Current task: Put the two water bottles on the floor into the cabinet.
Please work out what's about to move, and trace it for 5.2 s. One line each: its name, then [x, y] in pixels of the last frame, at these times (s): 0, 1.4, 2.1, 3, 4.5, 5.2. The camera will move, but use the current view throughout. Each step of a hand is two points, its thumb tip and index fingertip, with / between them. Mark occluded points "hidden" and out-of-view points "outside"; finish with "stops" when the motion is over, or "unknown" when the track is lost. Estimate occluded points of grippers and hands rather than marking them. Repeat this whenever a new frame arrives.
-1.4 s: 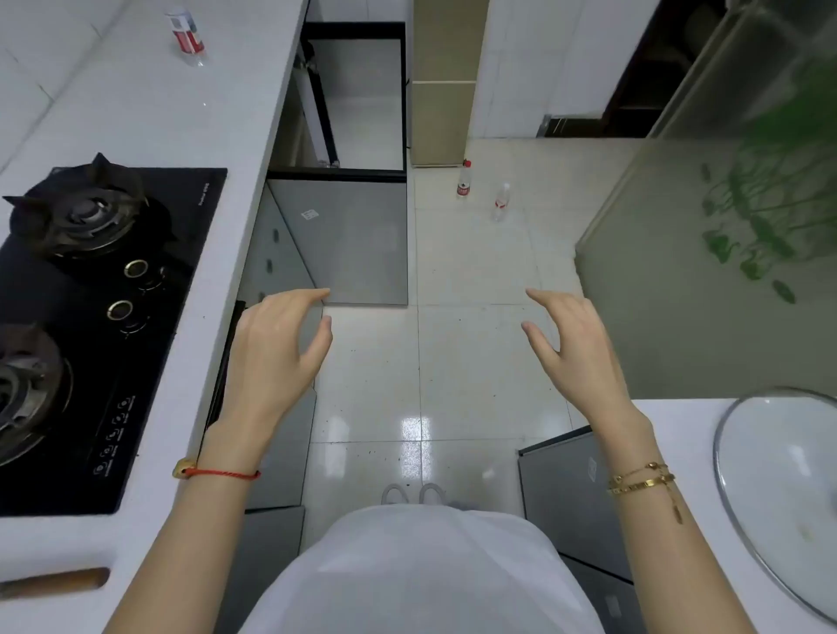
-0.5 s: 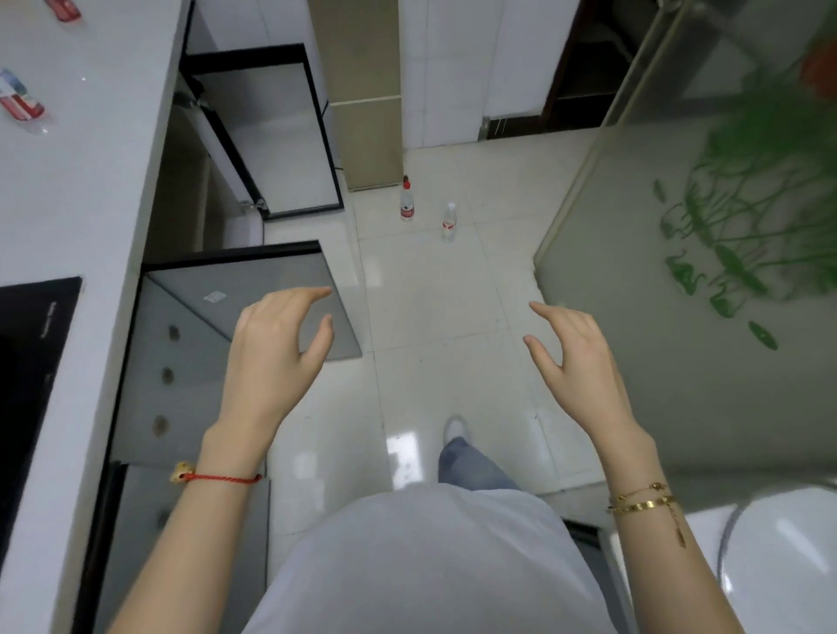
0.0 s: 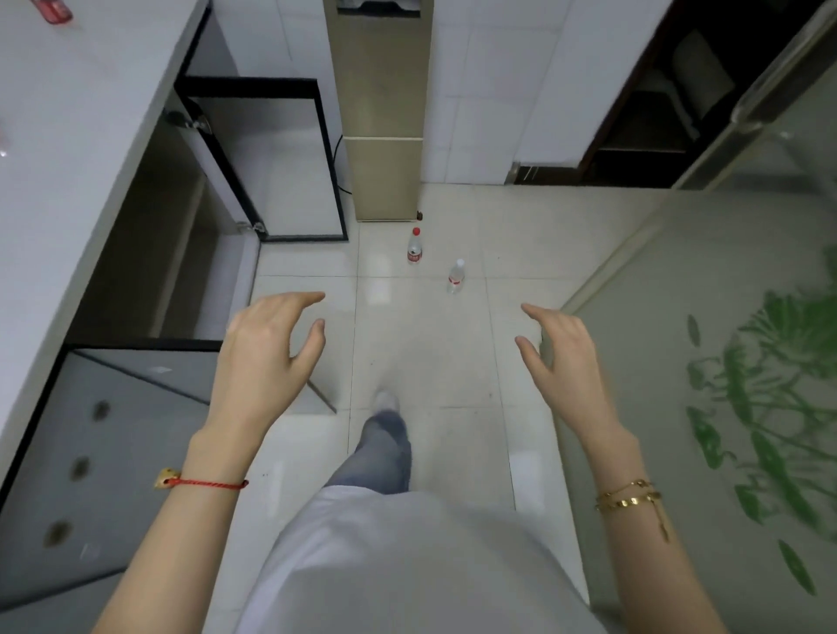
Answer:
red-capped water bottle with red and white label: [415, 246] [415, 246] [414, 244] [328, 142] [193, 345] [179, 373]
white-capped water bottle with red and white label: [456, 276] [456, 276] [453, 273] [368, 133] [200, 318] [185, 355]
left hand: [315, 324]/[317, 298] [411, 209]/[413, 202] [412, 234]/[415, 228] [324, 124]/[316, 118] [187, 341]/[175, 345] [169, 372]/[153, 373]
right hand: [522, 339]/[526, 310] [459, 236]/[462, 229] [454, 266]/[457, 262] [370, 117]/[367, 109] [194, 312]/[184, 311] [175, 350]/[166, 350]

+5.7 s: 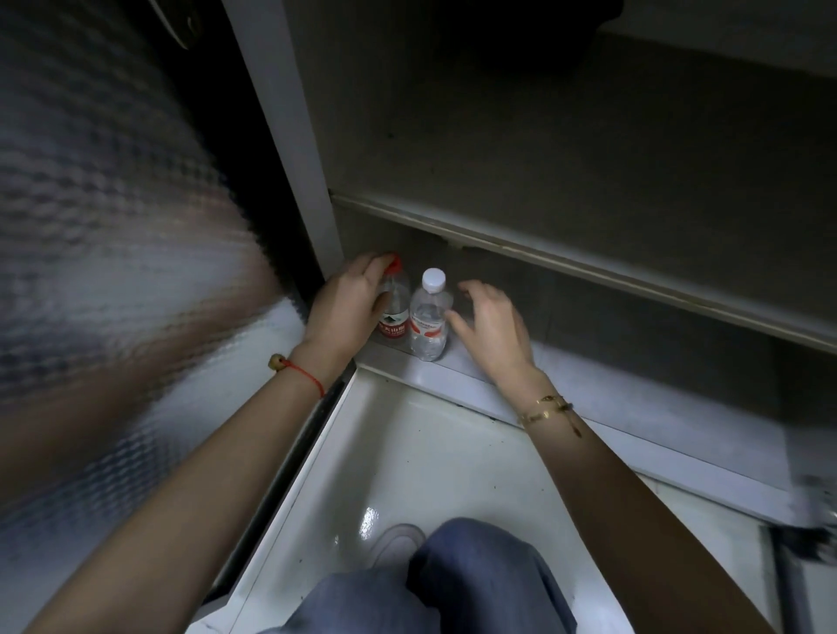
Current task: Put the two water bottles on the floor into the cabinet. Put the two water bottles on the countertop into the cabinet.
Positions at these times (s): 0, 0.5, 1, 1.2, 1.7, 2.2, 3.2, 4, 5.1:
left hand: [382, 297]/[389, 262] [370, 328]/[372, 304] unknown
right hand: [450, 314]/[462, 288] [523, 365]/[533, 335] unknown

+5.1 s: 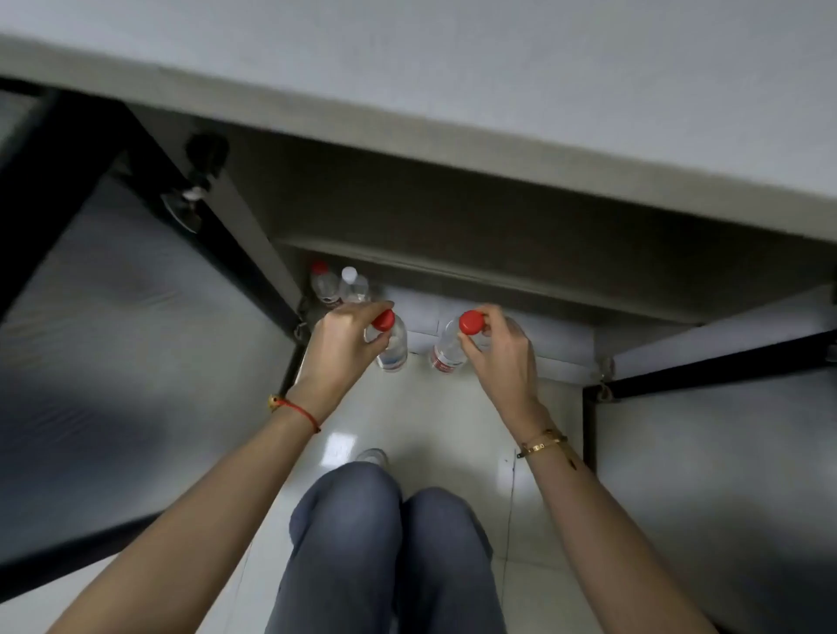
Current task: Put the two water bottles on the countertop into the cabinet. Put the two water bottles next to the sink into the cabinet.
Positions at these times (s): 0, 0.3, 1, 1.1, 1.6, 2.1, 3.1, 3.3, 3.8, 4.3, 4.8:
red-capped water bottle with blue picture label: [390, 341] [388, 318] [388, 298] [388, 298] [384, 295] [384, 295] [384, 295] [384, 295] [384, 295] hidden hidden
red-capped water bottle with red and white label: [455, 342] [434, 325] [415, 304] [415, 303] [415, 298] [415, 298] [415, 298] [415, 298] [415, 298] [415, 298] hidden
left hand: [387, 333]/[387, 306] [385, 310]/[388, 292] [385, 288]/[387, 271] [385, 288]/[386, 272] [368, 308]/[366, 292] [351, 327]/[348, 308] unknown
right hand: [458, 341]/[476, 319] [434, 323]/[446, 305] [412, 295]/[424, 283] [413, 296]/[425, 282] [440, 314]/[447, 296] [457, 327]/[464, 306] unknown

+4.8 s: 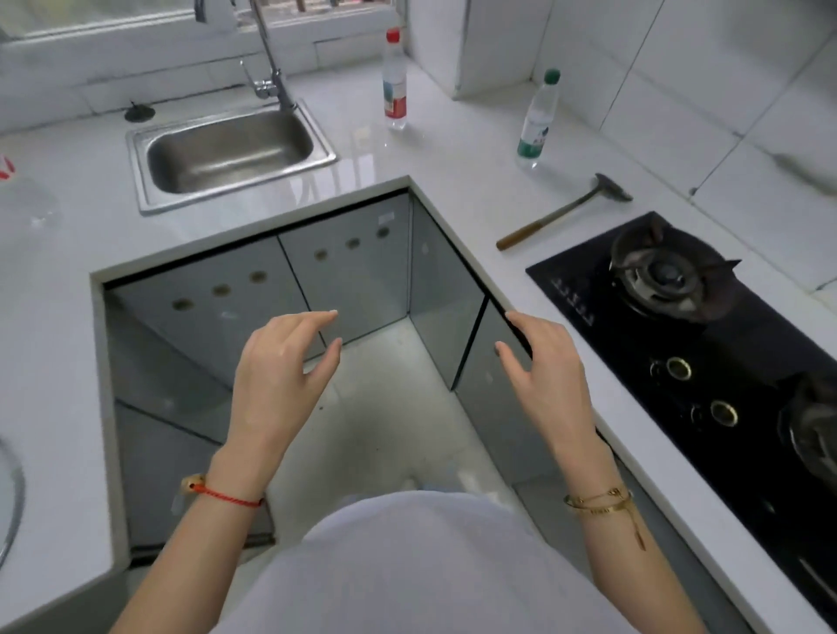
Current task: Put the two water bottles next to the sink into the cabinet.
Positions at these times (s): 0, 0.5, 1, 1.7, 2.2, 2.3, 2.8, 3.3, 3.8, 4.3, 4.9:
red-capped water bottle with red and blue label: [395, 81] [395, 81] [395, 81] [397, 79] [432, 73] [442, 76] [455, 94] [446, 138] [419, 226] [395, 451] outside
green-capped water bottle: [538, 122] [538, 122] [538, 122] [538, 122] [538, 125] [537, 127] [535, 139] [510, 201] [414, 327] [300, 594] outside
left hand: [332, 345]/[328, 317] [378, 186]/[377, 168] [386, 70]/[386, 53] [398, 47]/[397, 27] [433, 45]/[435, 24] [442, 46]/[445, 25] [457, 65]/[463, 43] [446, 110]/[463, 90] [414, 197]/[442, 194] [383, 431]/[421, 449] outside
right hand: [501, 345]/[509, 317] [510, 220]/[518, 203] [494, 106]/[508, 96] [509, 84]/[520, 74] [543, 80]/[559, 69] [542, 81]/[554, 74] [543, 91]/[555, 86] [509, 163]/[530, 153] [412, 295]/[430, 300] [279, 590]/[289, 624] outside

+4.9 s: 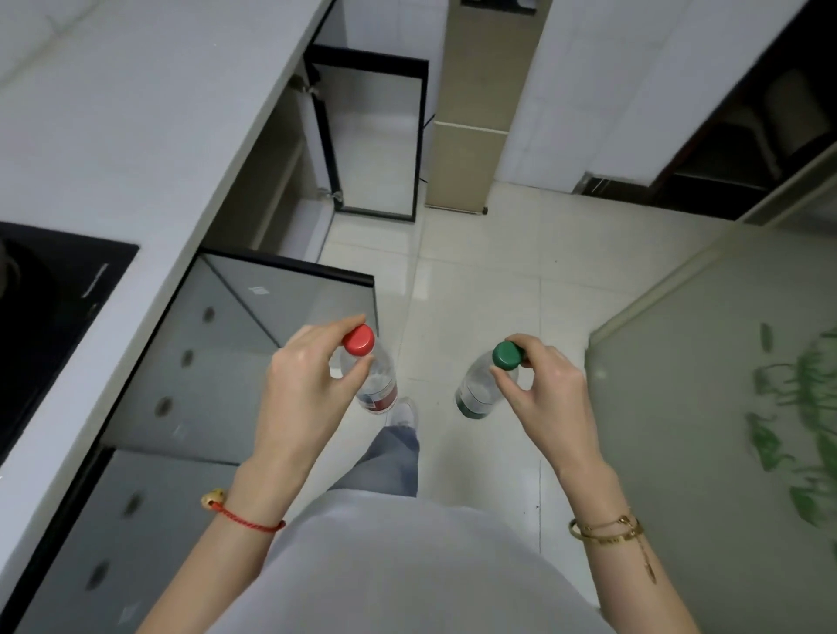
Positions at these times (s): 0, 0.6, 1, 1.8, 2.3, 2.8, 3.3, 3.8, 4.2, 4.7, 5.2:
red-capped water bottle with red and blue label: [371, 373] [388, 147] [373, 95] [309, 126] [298, 215] [283, 244] [283, 248] stops
green-capped water bottle: [485, 382] [470, 179] [431, 111] [327, 110] [307, 198] [289, 230] stops
left hand: [364, 365]/[361, 324] [387, 135]/[378, 105] [372, 83]/[353, 60] [308, 112]/[289, 107] [294, 205]/[285, 203] [280, 236]/[269, 232] [278, 238]/[267, 236] [283, 237]/[270, 233] [296, 240]/[286, 238] [298, 226]/[287, 227] [330, 132]/[316, 132]
right hand: [499, 371]/[507, 350] [479, 153]/[484, 137] [436, 88]/[434, 70] [328, 88]/[318, 80] [307, 188]/[297, 182] [288, 222]/[280, 216] [284, 228]/[277, 222] [296, 217]/[289, 214] [311, 207]/[303, 204] [314, 189]/[306, 185] [340, 85]/[327, 81]

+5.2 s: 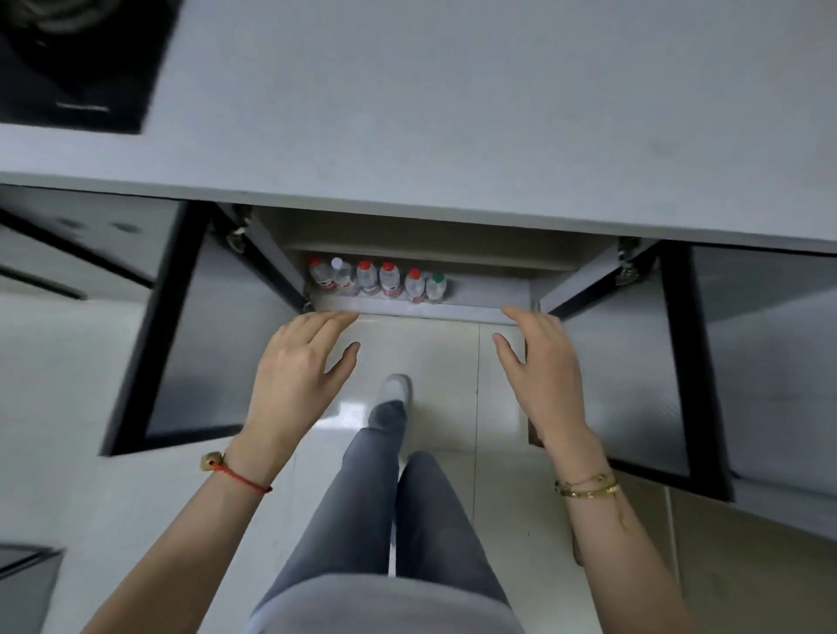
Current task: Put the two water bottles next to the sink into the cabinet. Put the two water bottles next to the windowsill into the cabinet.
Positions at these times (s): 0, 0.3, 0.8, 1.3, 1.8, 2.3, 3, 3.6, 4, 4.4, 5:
left hand: [350, 343]/[348, 318] [238, 441]/[229, 399] outside outside outside outside unknown
right hand: [499, 337]/[506, 310] [498, 419]/[503, 375] [293, 449]/[282, 403] outside outside outside outside unknown

